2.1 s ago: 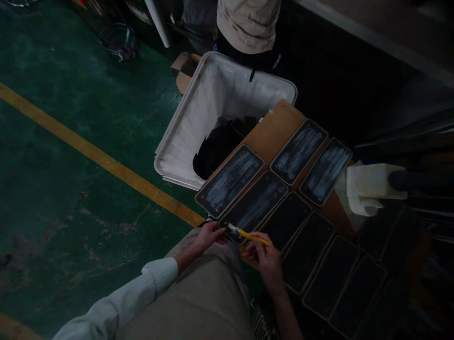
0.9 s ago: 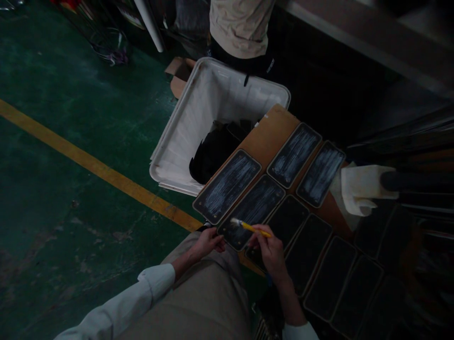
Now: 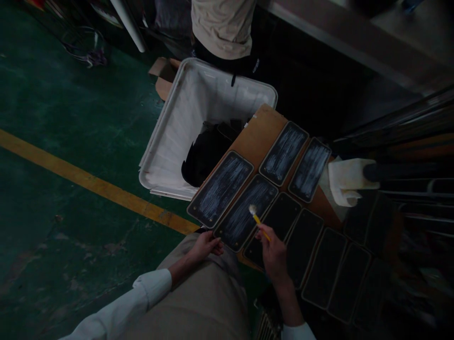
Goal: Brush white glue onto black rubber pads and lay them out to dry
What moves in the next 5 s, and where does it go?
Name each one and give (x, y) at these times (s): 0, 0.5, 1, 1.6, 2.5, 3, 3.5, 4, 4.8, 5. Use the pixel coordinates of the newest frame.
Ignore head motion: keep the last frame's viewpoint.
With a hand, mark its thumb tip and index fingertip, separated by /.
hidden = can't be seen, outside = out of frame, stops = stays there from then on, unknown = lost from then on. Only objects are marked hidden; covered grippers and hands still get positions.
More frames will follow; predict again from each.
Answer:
yellow-handled glue brush: (259, 222) (257, 247) (395, 264) (381, 215) (388, 230) (387, 220) (387, 225) (387, 228) (396, 231) (392, 243)
left hand: (225, 238)/(220, 240) (225, 240)/(220, 241) (241, 261)/(235, 260) (263, 262)/(255, 259) (257, 259)/(251, 255) (256, 259)/(251, 256) (257, 259)/(252, 257) (261, 262)/(256, 261) (258, 261)/(252, 260) (259, 263)/(252, 265)
right hand: (260, 236)/(256, 229) (259, 263)/(253, 254) (409, 274)/(389, 259) (387, 217)/(373, 210) (394, 235)/(379, 225) (404, 223)/(393, 220) (404, 231)/(398, 230) (406, 237)/(400, 238) (410, 239)/(398, 230) (405, 251)/(392, 239)

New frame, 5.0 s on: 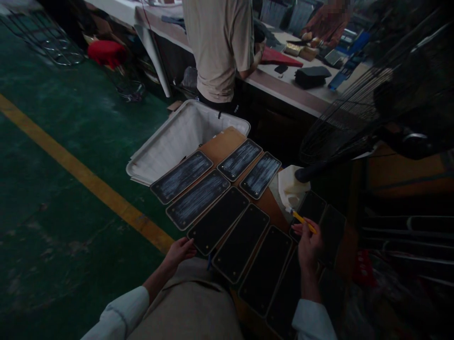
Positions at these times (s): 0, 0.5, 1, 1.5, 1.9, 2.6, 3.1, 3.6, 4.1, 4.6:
yellow-handled glue brush: (300, 219) (245, 217) (245, 207) (233, 221) (217, 244) (200, 262) (240, 202) (195, 254) (235, 199) (194, 249)
right hand: (305, 222)/(303, 218) (247, 224)/(247, 218) (244, 211)/(245, 207) (232, 228)/(232, 222) (218, 252)/(217, 246) (201, 271)/(198, 265) (240, 207)/(240, 203) (197, 265)/(192, 259) (234, 203)/(233, 200) (195, 256)/(192, 251)

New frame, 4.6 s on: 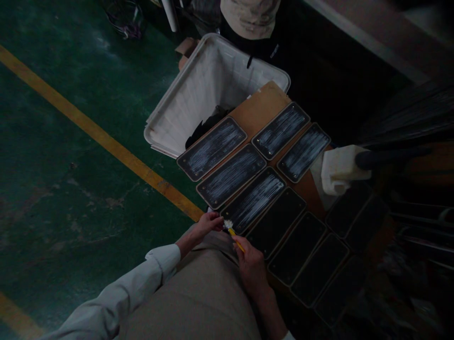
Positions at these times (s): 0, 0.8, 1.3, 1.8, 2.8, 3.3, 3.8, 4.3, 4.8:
yellow-handled glue brush: (235, 236) (233, 230) (287, 194) (245, 234) (304, 233) (320, 221) (297, 246) (305, 240) (288, 261)
left hand: (226, 217)/(224, 221) (225, 218)/(222, 222) (226, 217)/(223, 220) (225, 216)/(224, 219) (239, 237)/(235, 235) (256, 255)/(252, 255) (256, 248)/(257, 255) stops
right hand: (238, 245)/(232, 238) (235, 241)/(229, 234) (287, 202)/(284, 196) (248, 245)/(243, 237) (308, 244)/(304, 235) (321, 231)/(315, 221) (300, 258)/(293, 248) (309, 255)/(301, 245) (296, 274)/(288, 264)

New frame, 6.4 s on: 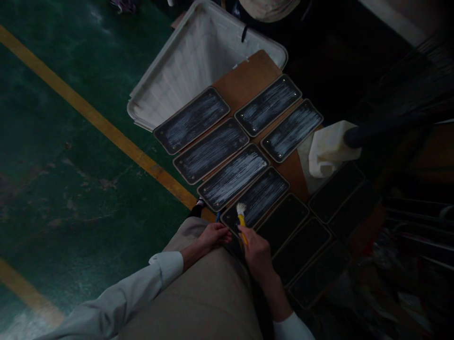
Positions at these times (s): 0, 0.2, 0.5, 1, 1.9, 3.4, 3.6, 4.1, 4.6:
yellow-handled glue brush: (243, 224) (239, 234) (245, 224) (313, 233) (280, 278) (272, 268) (288, 260) (276, 251) (293, 236)
left hand: (231, 229)/(230, 231) (232, 229)/(230, 232) (231, 228)/(230, 231) (245, 248)/(243, 248) (253, 251)/(251, 257) stops
right hand: (245, 236)/(238, 228) (246, 242)/(239, 234) (252, 230)/(247, 223) (317, 246)/(312, 236) (287, 289)/(278, 279) (276, 282)/(268, 273) (295, 270)/(287, 261) (276, 265)/(269, 255) (303, 241)/(296, 236)

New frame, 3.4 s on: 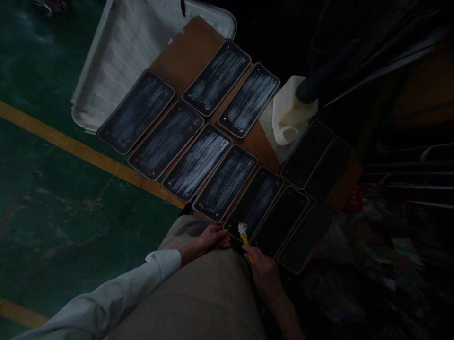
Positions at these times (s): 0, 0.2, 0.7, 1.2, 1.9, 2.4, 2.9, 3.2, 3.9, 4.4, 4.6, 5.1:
yellow-handled glue brush: (246, 243) (258, 231) (248, 226) (262, 207) (240, 236) (247, 236) (220, 157) (213, 147) (191, 176) (186, 169) (171, 191) (163, 198)
left hand: (230, 231)/(229, 237) (230, 230)/(229, 238) (230, 231)/(229, 238) (231, 231)/(229, 238) (230, 231)/(229, 236) (231, 230)/(229, 236) (183, 210)/(182, 215) (172, 190)/(173, 197) (172, 191)/(176, 199) (171, 191)/(176, 198) (170, 191)/(175, 198) (168, 190)/(173, 196)
right hand: (250, 255)/(243, 248) (265, 238)/(258, 232) (249, 239)/(243, 231) (271, 209)/(266, 207) (243, 248)/(236, 242) (252, 243)/(246, 237) (220, 167)/(218, 161) (211, 155)/(211, 149) (188, 189)/(187, 182) (184, 184)/(182, 177) (172, 201)/(168, 195) (168, 203)/(164, 199)

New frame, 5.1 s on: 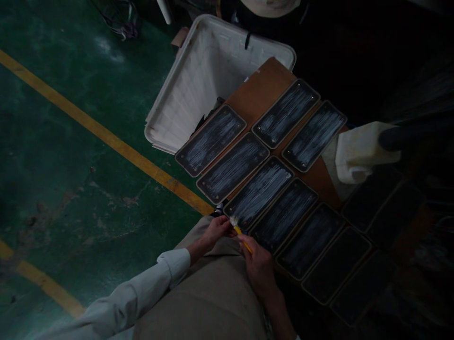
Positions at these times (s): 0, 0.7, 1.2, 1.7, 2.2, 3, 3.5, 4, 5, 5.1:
yellow-handled glue brush: (240, 234) (279, 198) (269, 202) (258, 214) (357, 275) (390, 281) (383, 286) (359, 333) (391, 306) (402, 292)
left hand: (236, 220)/(235, 225) (236, 219)/(232, 225) (235, 219)/(232, 225) (236, 219)/(232, 224) (256, 257)/(248, 259) (317, 294)/(313, 298) (315, 293)/(311, 297) (315, 294)/(312, 299) (318, 300)/(316, 303) (319, 299)/(314, 302)
right hand: (247, 241)/(241, 234) (281, 212)/(277, 202) (273, 210)/(268, 202) (263, 222)/(257, 215) (370, 291)/(359, 278) (395, 298)/(382, 282) (389, 301)/(376, 286) outside/(354, 335) (401, 328)/(387, 310) (409, 310)/(397, 294)

